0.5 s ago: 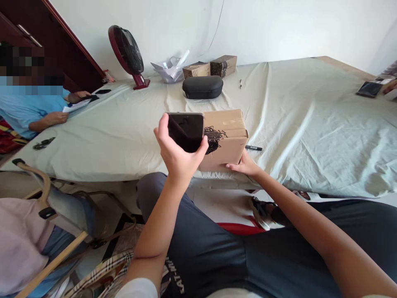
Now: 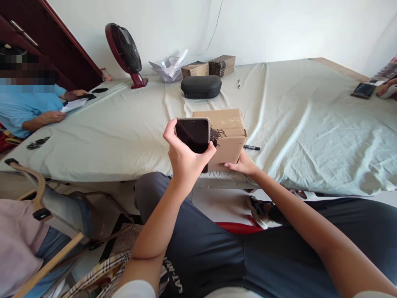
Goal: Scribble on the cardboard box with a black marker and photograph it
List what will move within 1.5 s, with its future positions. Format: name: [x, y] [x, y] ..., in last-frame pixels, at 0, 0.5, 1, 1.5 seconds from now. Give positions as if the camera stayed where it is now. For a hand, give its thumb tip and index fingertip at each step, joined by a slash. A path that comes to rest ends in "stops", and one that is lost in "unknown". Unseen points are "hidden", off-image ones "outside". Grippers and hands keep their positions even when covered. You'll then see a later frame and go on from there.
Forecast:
brown cardboard box with black scribbles: [222, 139] [222, 139] [214, 138] [214, 138]
black smartphone: [193, 137] [193, 141] [165, 134] hidden
left hand: [207, 144]/[178, 122] [208, 144]/[178, 121] [177, 133]/[151, 120] unknown

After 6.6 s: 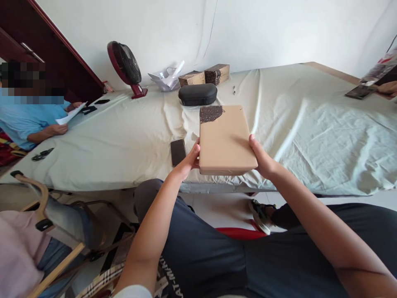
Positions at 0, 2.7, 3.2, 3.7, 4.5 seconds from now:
brown cardboard box with black scribbles: [226, 139] [221, 148] [221, 147] [219, 149] hidden
black marker: hidden hidden [273, 139] [237, 58] [221, 118]
left hand: [196, 144]/[207, 139] [219, 170]/[196, 132] [218, 167]/[196, 132] [218, 164]/[192, 131] unknown

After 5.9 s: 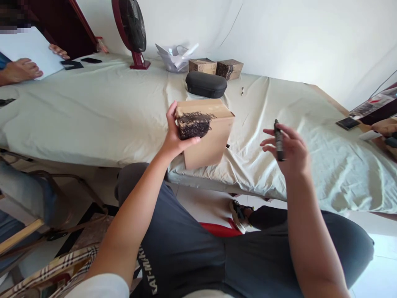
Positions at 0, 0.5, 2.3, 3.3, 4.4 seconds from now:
brown cardboard box with black scribbles: [205, 132] [205, 135] [210, 131] [211, 132] [213, 128]
black smartphone: hidden hidden [171, 132] [189, 130] hidden
black marker: [279, 141] [236, 150] [240, 153] [240, 153] hidden
left hand: [200, 147]/[176, 103] [198, 148]/[180, 103] [180, 132]/[161, 124] [197, 134]/[176, 106] unknown
right hand: [277, 132]/[275, 126] [239, 153]/[234, 150] [210, 157]/[228, 131] [209, 160]/[227, 129] [230, 153]/[256, 126]

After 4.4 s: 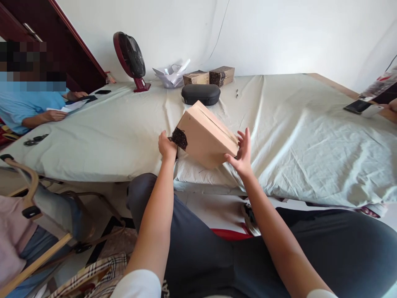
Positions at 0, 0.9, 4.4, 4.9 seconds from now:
brown cardboard box with black scribbles: [206, 135] [219, 131] [231, 136] [216, 143]
right hand: [225, 157]/[248, 127] [242, 161]/[246, 127] [230, 162]/[229, 148] unknown

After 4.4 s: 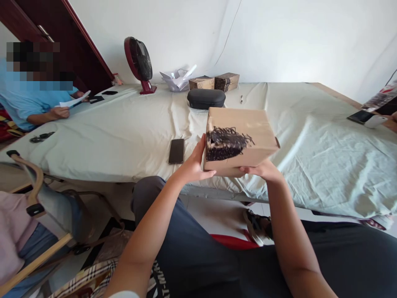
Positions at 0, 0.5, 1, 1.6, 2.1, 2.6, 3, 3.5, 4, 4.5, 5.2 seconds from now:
brown cardboard box with black scribbles: [239, 141] [224, 148] [223, 150] [210, 149] [212, 149] [214, 149] [213, 149] [213, 149] [215, 149] [210, 153] [210, 153]
black marker: hidden hidden hidden [235, 157] [242, 156] [242, 158] [242, 159] [242, 161] [265, 127] [215, 124] [219, 131]
left hand: [218, 174]/[208, 135] [216, 169]/[204, 153] [214, 165]/[204, 151] [204, 160]/[187, 123] [205, 165]/[192, 132] [204, 164]/[192, 133] [205, 165]/[193, 133] [205, 165]/[193, 133] [207, 167]/[189, 128] stops

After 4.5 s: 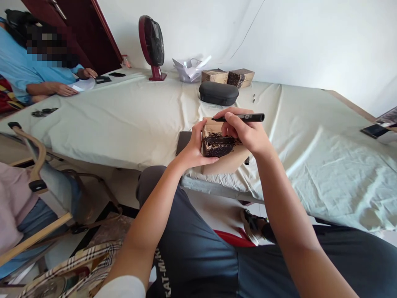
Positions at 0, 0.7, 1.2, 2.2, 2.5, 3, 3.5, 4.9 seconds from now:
black marker: [241, 118] [244, 127] [237, 126] [257, 170] [255, 178] [251, 164] [249, 154] [273, 156]
black marker cap: [247, 161] [247, 161] [247, 161] [247, 161] [247, 161] [248, 156] [248, 151] hidden
right hand: [219, 112]/[216, 123] [227, 134]/[227, 134] [224, 134]/[222, 130] [254, 170]/[256, 167] [250, 173]/[250, 172] [249, 167]/[252, 165] [248, 155]/[249, 156] [277, 148]/[270, 164]

